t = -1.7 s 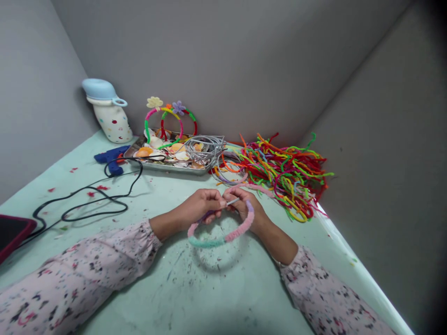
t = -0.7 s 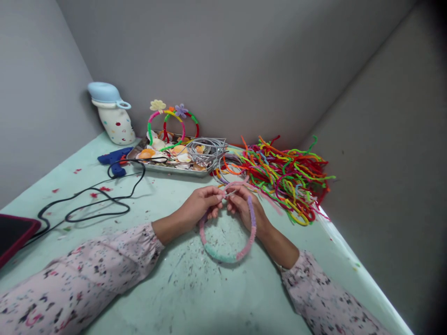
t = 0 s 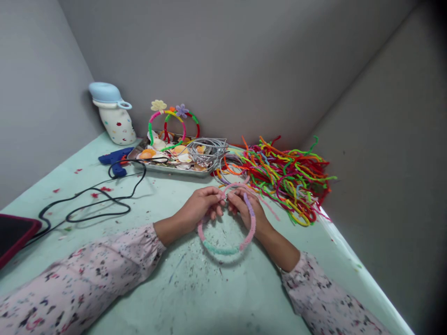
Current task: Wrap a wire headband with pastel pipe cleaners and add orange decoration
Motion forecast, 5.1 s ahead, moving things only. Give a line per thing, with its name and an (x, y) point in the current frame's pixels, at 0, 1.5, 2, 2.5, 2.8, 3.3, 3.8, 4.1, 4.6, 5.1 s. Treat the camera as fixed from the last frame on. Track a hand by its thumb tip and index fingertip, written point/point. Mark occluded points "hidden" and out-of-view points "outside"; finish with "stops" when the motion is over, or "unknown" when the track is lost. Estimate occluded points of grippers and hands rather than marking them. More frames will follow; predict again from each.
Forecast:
light pink pipe cleaner: (251, 192) (249, 192) (249, 194) (251, 196) (252, 197) (251, 196) (245, 191) (245, 190) (244, 186) (246, 186)

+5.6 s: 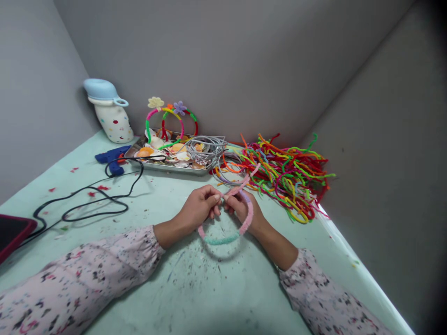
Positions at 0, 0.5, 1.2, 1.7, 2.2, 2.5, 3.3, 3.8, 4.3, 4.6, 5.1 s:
pastel-wrapped wire headband: (226, 219) (226, 219) (221, 218) (216, 214) (209, 199) (208, 200) (216, 211) (224, 221) (222, 225) stops
light pink pipe cleaner: (244, 182) (245, 182) (244, 185) (244, 182) (245, 183) (241, 183) (227, 177) (232, 186) (231, 193) (231, 197) (235, 198)
left hand: (224, 197)/(222, 201) (223, 196)/(221, 198) (225, 199)/(222, 200) (225, 202)/(224, 203) (226, 207)/(225, 210) (227, 211)/(226, 214) (229, 208)/(229, 208) (225, 204)/(223, 202) (224, 201)/(222, 201) (224, 201)/(222, 204) (222, 207)/(223, 210)
right hand: (226, 196)/(227, 201) (227, 197)/(226, 201) (226, 199)/(226, 204) (227, 201)/(226, 202) (229, 204)/(227, 203) (230, 208)/(227, 206) (238, 191)/(228, 195) (230, 194)/(227, 199) (227, 196)/(226, 197) (224, 199)/(224, 199) (224, 201)/(223, 204)

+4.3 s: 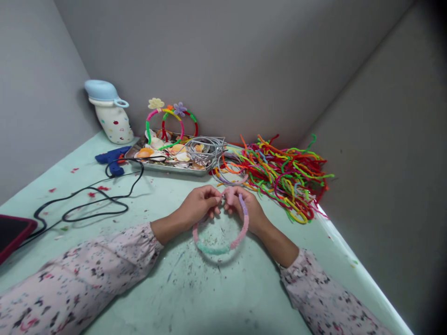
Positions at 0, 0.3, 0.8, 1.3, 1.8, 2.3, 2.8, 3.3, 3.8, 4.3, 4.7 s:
light pink pipe cleaner: (230, 193) (230, 196) (234, 197) (238, 189) (241, 191) (242, 185) (244, 191) (236, 212) (240, 209) (240, 208) (242, 212)

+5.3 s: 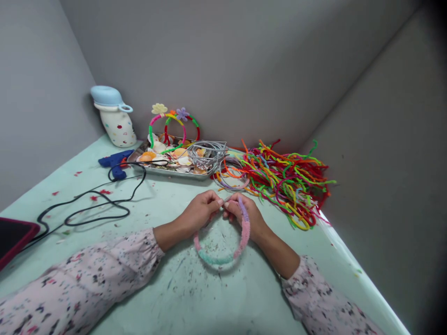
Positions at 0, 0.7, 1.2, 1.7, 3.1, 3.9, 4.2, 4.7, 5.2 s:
light pink pipe cleaner: (244, 220) (244, 220) (243, 208) (250, 199) (252, 195) (234, 184) (233, 182) (234, 185) (236, 185)
left hand: (226, 201)/(220, 206) (224, 202)/(220, 205) (225, 202)/(222, 207) (227, 206)/(225, 210) (232, 213)/(231, 217) (227, 202)/(226, 204) stops

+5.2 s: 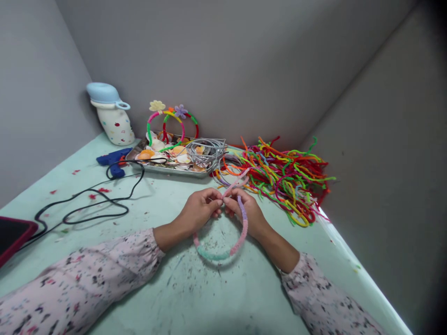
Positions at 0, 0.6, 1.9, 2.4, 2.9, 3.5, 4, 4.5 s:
pastel-wrapped wire headband: (221, 228) (229, 217) (227, 231) stops
light pink pipe cleaner: (236, 183) (246, 180) (241, 182) (237, 183) (243, 184) stops
left hand: (226, 201)/(224, 202) (220, 191)/(220, 193) (228, 203)/(227, 199) (225, 201)/(225, 202) (224, 204)/(224, 206) (224, 201)/(223, 205) (224, 198)/(223, 202) (223, 197)/(222, 203)
right hand: (225, 198)/(225, 199) (234, 190)/(234, 193) (226, 198)/(227, 201) (226, 201)/(226, 197) (225, 201)/(224, 200) stops

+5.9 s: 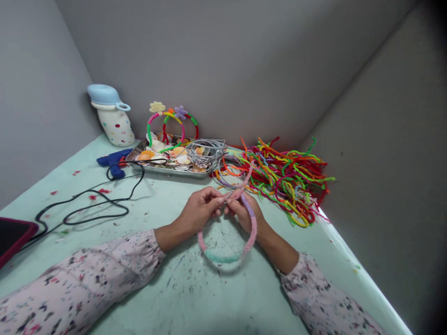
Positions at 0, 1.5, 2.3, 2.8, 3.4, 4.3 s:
pastel-wrapped wire headband: (227, 229) (223, 222) (221, 220) (219, 217) (219, 217) (220, 228)
light pink pipe cleaner: (243, 186) (248, 187) (251, 187) (253, 188) stops

